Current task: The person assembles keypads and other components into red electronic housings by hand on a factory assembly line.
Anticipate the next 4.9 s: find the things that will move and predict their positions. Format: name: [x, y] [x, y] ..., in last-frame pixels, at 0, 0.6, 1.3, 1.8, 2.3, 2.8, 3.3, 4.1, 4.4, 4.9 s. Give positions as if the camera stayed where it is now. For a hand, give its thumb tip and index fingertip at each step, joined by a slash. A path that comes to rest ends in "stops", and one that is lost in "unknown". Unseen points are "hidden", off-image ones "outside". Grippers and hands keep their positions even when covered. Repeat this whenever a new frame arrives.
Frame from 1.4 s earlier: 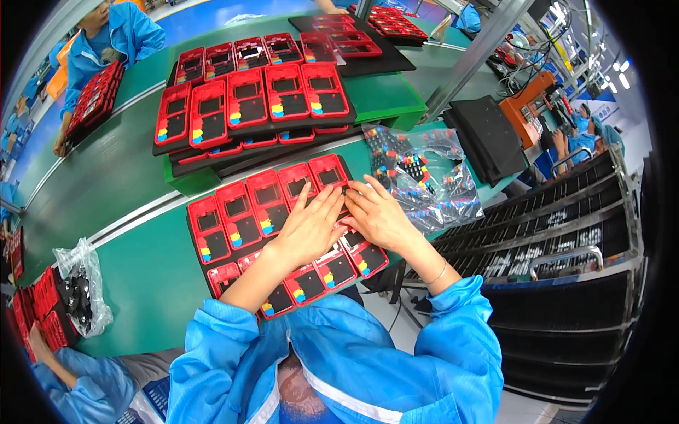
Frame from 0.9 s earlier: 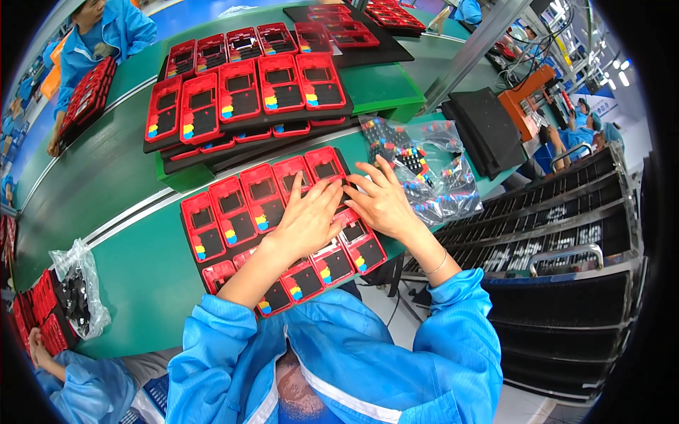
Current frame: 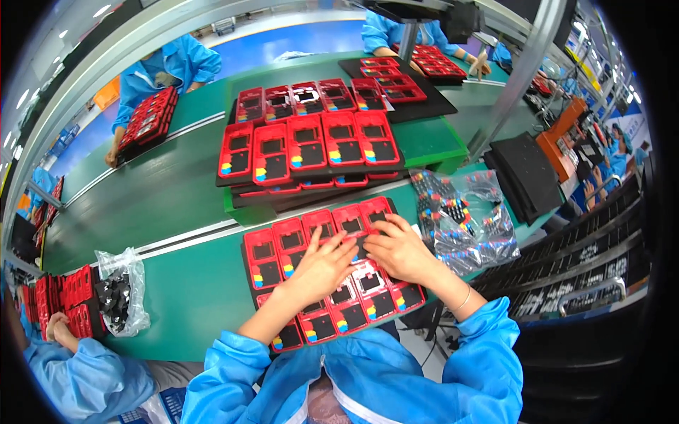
left hand: [352, 271]/[356, 248] [353, 273]/[355, 245] [341, 281]/[337, 252] [310, 278]/[309, 251] [301, 290]/[299, 264] [294, 291]/[294, 263] [288, 293]/[280, 265] [293, 279]/[282, 260] [294, 287]/[280, 265] [294, 288]/[279, 264]
right hand: [376, 255]/[371, 246] [375, 261]/[372, 249] [348, 264]/[346, 254] [337, 264]/[333, 254] [317, 272]/[314, 261] [317, 266]/[312, 257] [314, 293]/[301, 277] [319, 350]/[307, 331] [305, 352]/[292, 337] [300, 352]/[288, 338]

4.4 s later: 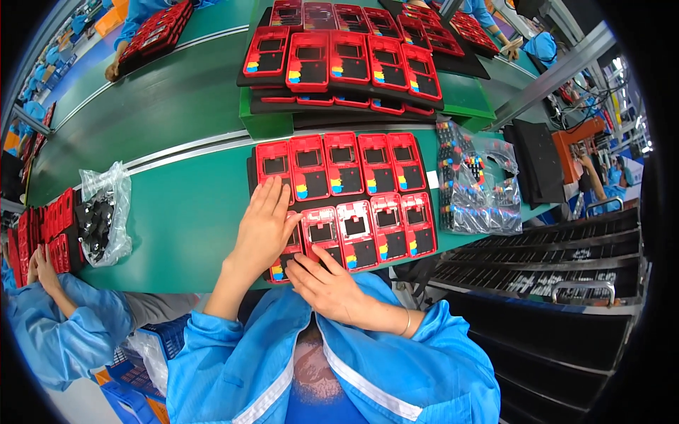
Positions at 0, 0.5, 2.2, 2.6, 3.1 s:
left hand: [297, 214]/[285, 187] [297, 216]/[284, 186] [277, 285]/[279, 263] [292, 284]/[279, 251] [282, 262]/[246, 227]
right hand: [301, 289]/[289, 272] [296, 289]/[285, 273] [371, 274]/[378, 248] [401, 260]/[417, 239] [427, 234]/[432, 218]

